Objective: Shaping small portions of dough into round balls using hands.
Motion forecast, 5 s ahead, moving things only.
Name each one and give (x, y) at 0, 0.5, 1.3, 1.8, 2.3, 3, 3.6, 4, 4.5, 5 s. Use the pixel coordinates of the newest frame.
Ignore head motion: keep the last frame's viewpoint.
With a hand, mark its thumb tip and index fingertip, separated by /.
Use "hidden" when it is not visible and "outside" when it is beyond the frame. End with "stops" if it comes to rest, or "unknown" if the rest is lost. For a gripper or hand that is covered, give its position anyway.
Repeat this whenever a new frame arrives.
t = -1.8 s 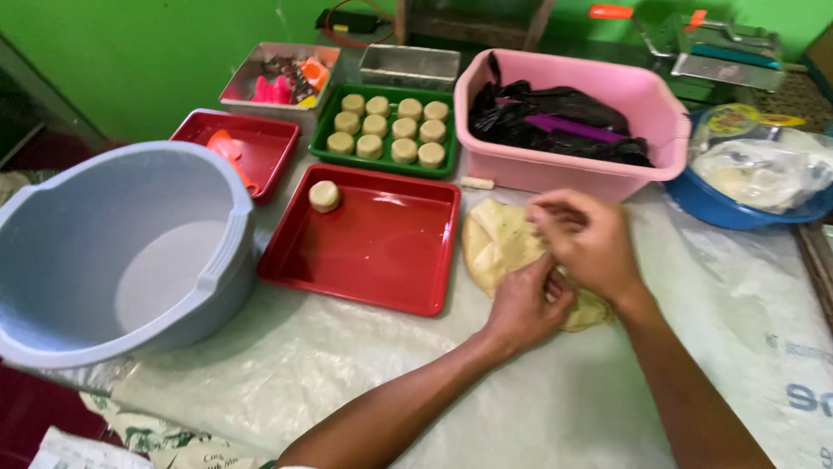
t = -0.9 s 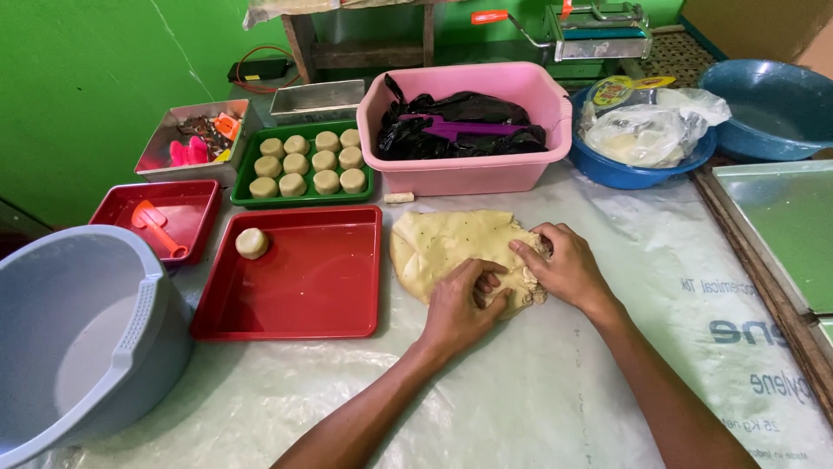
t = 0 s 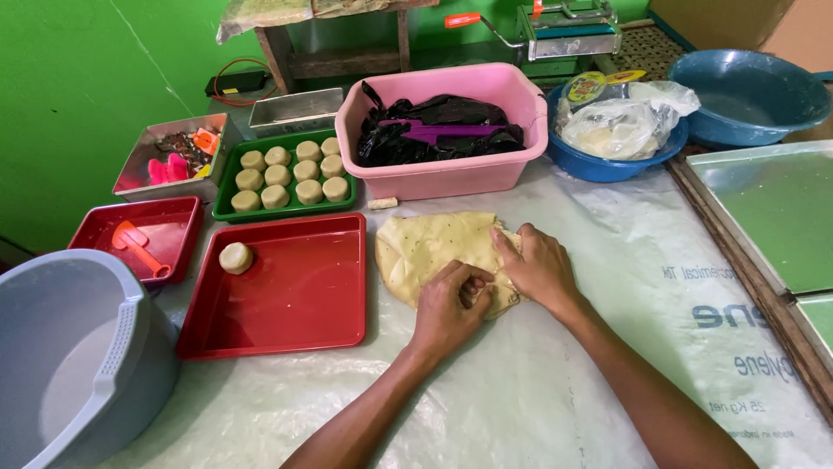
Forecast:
small pale dough portion: hidden hidden hidden hidden (528, 241) (525, 241) (440, 270) (439, 274) (442, 277) (445, 278)
left hand: (489, 289)/(489, 279) (486, 291)/(486, 282) (488, 290)/(487, 282) (487, 290)/(485, 284) (488, 290)/(485, 285) (468, 272)/(472, 264) (453, 260)/(465, 247) (462, 262)/(465, 266) (470, 266)/(467, 273) (471, 267)/(469, 275)
right hand: (493, 232)/(519, 250) (498, 230)/(518, 249) (508, 224)/(528, 242) (512, 224)/(530, 242) (511, 229)/(532, 248) (524, 227)/(527, 247) (452, 289)/(445, 275) (502, 243)/(528, 242) (488, 258)/(540, 261) (492, 257)/(526, 276)

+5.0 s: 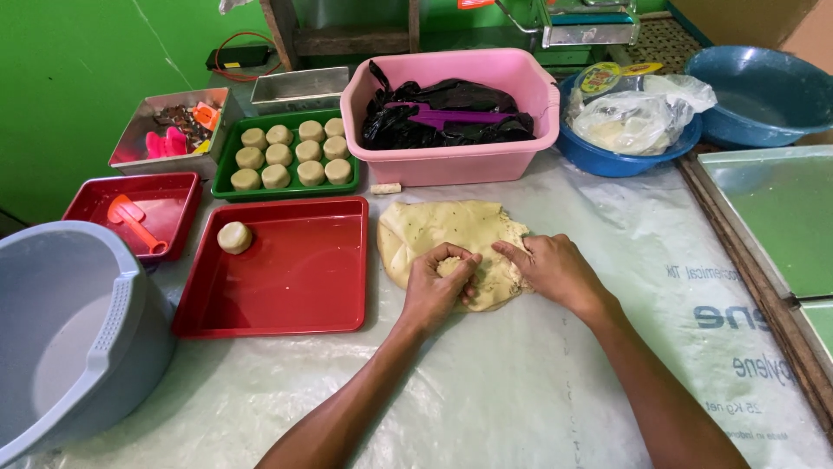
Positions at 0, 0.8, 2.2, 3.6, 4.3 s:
small pale dough portion: (450, 268) (450, 266) (455, 271) (456, 271) (445, 251)
left hand: (477, 257)/(475, 265) (476, 255)/(476, 262) (466, 250)/(482, 252) (463, 242)/(472, 275) (464, 251)/(473, 239)
right hand: (498, 247)/(532, 267) (512, 227)/(538, 248) (524, 237)/(548, 257) (520, 257)/(534, 254) (495, 246)/(493, 232)

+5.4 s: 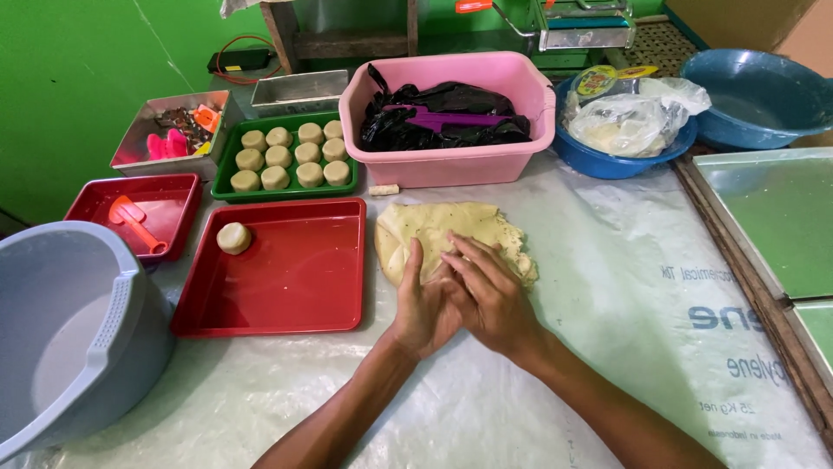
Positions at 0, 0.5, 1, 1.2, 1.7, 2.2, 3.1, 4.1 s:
small pale dough portion: (454, 264) (511, 266) (476, 263) (472, 266) (462, 274) (460, 276) (447, 271) (450, 274)
left hand: (409, 239)/(489, 242) (455, 250)/(482, 245) (455, 250)/(480, 264) (464, 256)/(481, 275) (471, 266)/(480, 276) (486, 284)/(484, 259) (461, 255)/(473, 265) (419, 234)/(460, 243)
right hand: (446, 282)/(446, 249) (502, 238)/(501, 265) (471, 259)/(462, 230) (466, 266)/(458, 235) (450, 303)/(454, 229) (456, 297)/(451, 249) (465, 277)/(464, 234) (446, 300)/(448, 252)

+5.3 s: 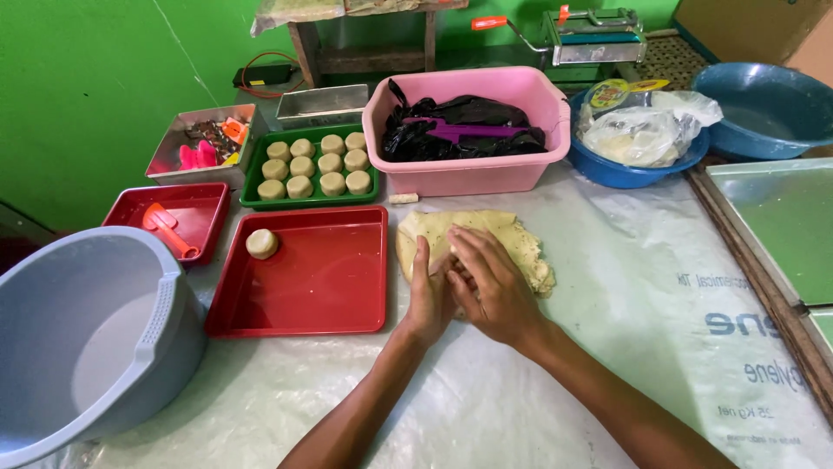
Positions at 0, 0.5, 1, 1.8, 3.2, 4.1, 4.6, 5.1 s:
small pale dough portion: (453, 270) (439, 290) (447, 296) (463, 297) (518, 307) (465, 299) (470, 303) (520, 309)
left hand: (418, 239)/(481, 248) (393, 230)/(461, 221) (420, 286)/(416, 217) (481, 292)/(434, 213) (549, 379)/(508, 254) (457, 268)/(419, 207) (476, 278)/(441, 212) (544, 372)/(515, 262)
right hand: (452, 277)/(449, 240) (434, 310)/(419, 267) (457, 288)/(463, 240) (494, 293)/(456, 250) (563, 239)/(508, 207) (498, 271)/(446, 255) (494, 284)/(470, 274) (548, 241)/(498, 213)

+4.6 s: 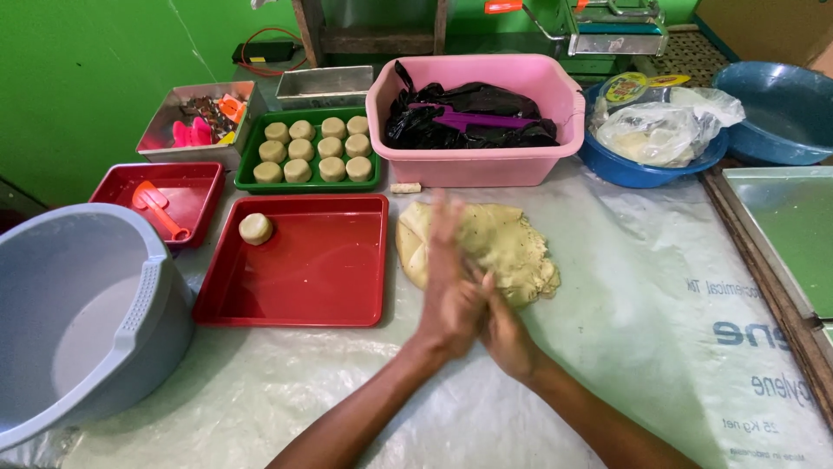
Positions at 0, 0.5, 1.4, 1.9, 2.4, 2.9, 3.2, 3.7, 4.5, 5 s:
small pale dough portion: (478, 297) (532, 306) (479, 288) (513, 297) (507, 293) (466, 292) (530, 309) (492, 284) (533, 299) (484, 292)
left hand: (489, 272)/(453, 202) (556, 373)/(529, 257) (495, 280)/(460, 201) (533, 331)/(499, 233) (529, 310)/(481, 215) (444, 256)/(413, 184) (562, 387)/(529, 256) (517, 303)/(470, 205) (561, 381)/(530, 251) (476, 258)/(430, 197)
right hand: (501, 278)/(477, 266) (564, 236)/(510, 205) (500, 273)/(470, 240) (544, 254)/(517, 209) (536, 262)/(512, 209) (500, 294)/(464, 251) (567, 247)/(523, 201) (547, 262)/(501, 202) (589, 237)/(529, 196) (521, 272)/(474, 234)

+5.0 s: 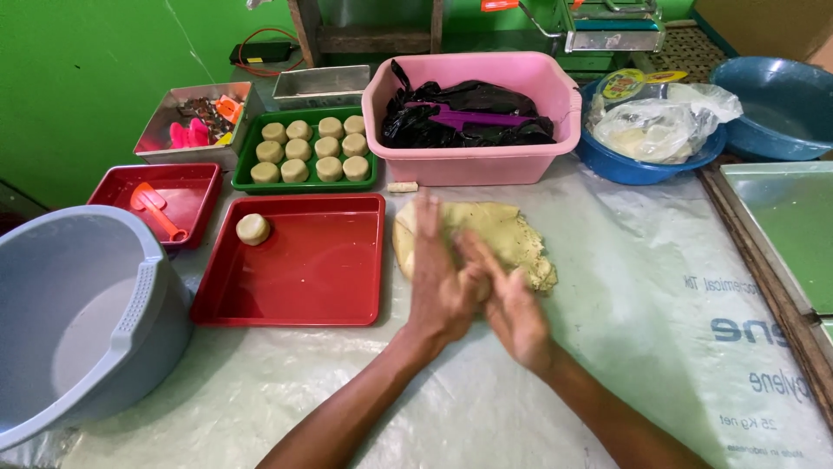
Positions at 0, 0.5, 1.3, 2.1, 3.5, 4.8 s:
small pale dough portion: (476, 290) (473, 289) (488, 256) (472, 265) (484, 285) (484, 279)
left hand: (467, 257)/(422, 197) (498, 299)/(456, 210) (467, 237)/(492, 247) (471, 245)/(469, 238) (493, 278)/(476, 222) (495, 283)/(466, 227)
right hand: (513, 270)/(466, 233) (497, 277)/(458, 250) (500, 247)/(481, 238) (459, 284)/(471, 233) (457, 297)/(459, 267) (462, 291)/(465, 264)

